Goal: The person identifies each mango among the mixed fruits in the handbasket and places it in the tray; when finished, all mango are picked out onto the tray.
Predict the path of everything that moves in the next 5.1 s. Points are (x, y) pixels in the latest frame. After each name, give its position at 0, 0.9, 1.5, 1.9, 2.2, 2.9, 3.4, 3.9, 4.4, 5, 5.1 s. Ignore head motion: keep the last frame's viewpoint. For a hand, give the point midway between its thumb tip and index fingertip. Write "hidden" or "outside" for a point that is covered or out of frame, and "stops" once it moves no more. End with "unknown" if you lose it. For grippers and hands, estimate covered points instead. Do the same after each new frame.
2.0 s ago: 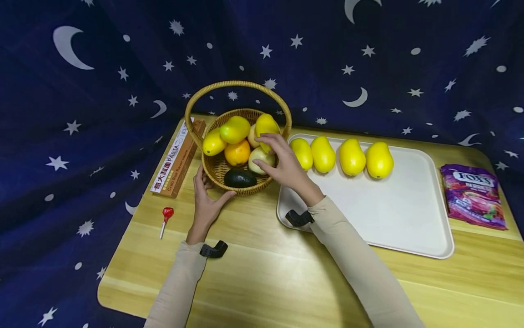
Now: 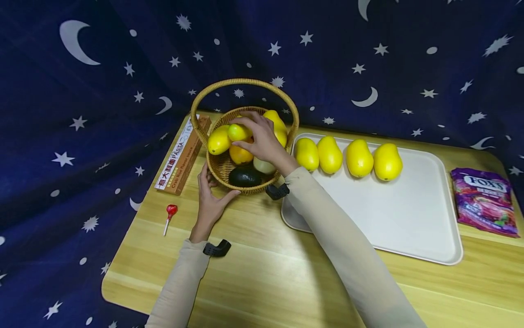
yellow mango with green tip: (240, 131) (245, 141) (259, 154) (284, 168) (294, 173) (314, 194) (310, 196) (310, 195) (309, 199) stops
right hand: (235, 131) (249, 146) (270, 161) (296, 178) (306, 184) (326, 206) (323, 207) (325, 208) (318, 208) stops

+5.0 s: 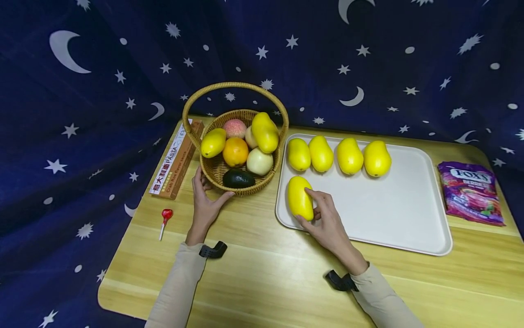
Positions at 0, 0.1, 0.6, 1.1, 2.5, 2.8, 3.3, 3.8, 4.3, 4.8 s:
yellow mango: (264, 132) (264, 132) (264, 132) (264, 132) (262, 129) (258, 131) (255, 136) (251, 139) (252, 139) (260, 144)
right hand: (308, 205) (308, 205) (309, 205) (314, 198) (255, 146) (256, 146) (255, 150) (251, 148) (253, 147) (262, 153)

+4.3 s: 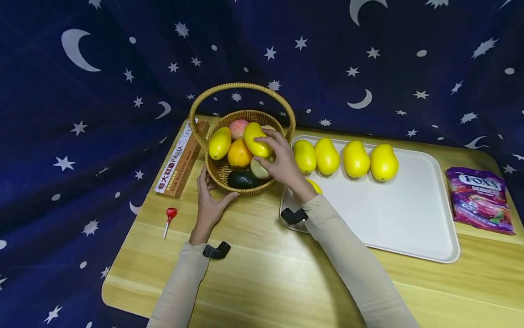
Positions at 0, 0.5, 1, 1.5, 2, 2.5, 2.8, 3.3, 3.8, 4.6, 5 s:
yellow mango: (258, 139) (266, 145) (273, 155) (298, 169) (322, 182) (344, 195) (341, 196) stops
right hand: (259, 148) (269, 154) (277, 168) (304, 183) (329, 196) (351, 208) (348, 209) (347, 211) (346, 210) (317, 201) (281, 190)

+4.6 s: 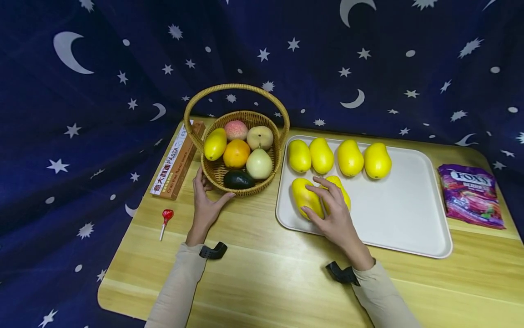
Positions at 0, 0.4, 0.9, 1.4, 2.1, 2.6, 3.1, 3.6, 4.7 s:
yellow mango: (215, 144) (215, 144) (215, 144) (215, 144) (215, 144) (215, 143) (214, 142) (215, 143) (233, 147)
right hand: (312, 200) (276, 190) (260, 174) (246, 164) (218, 149) (211, 148) (211, 150) (214, 149) (239, 157)

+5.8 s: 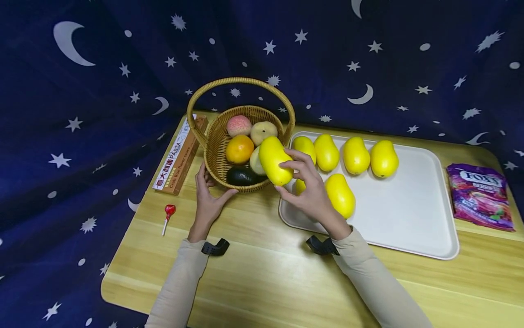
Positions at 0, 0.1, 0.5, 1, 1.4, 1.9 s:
yellow mango: (275, 161) (283, 161) (327, 169) (369, 183) (372, 193) (370, 199)
right hand: (284, 177) (294, 178) (338, 185) (380, 198) (384, 208) (380, 212)

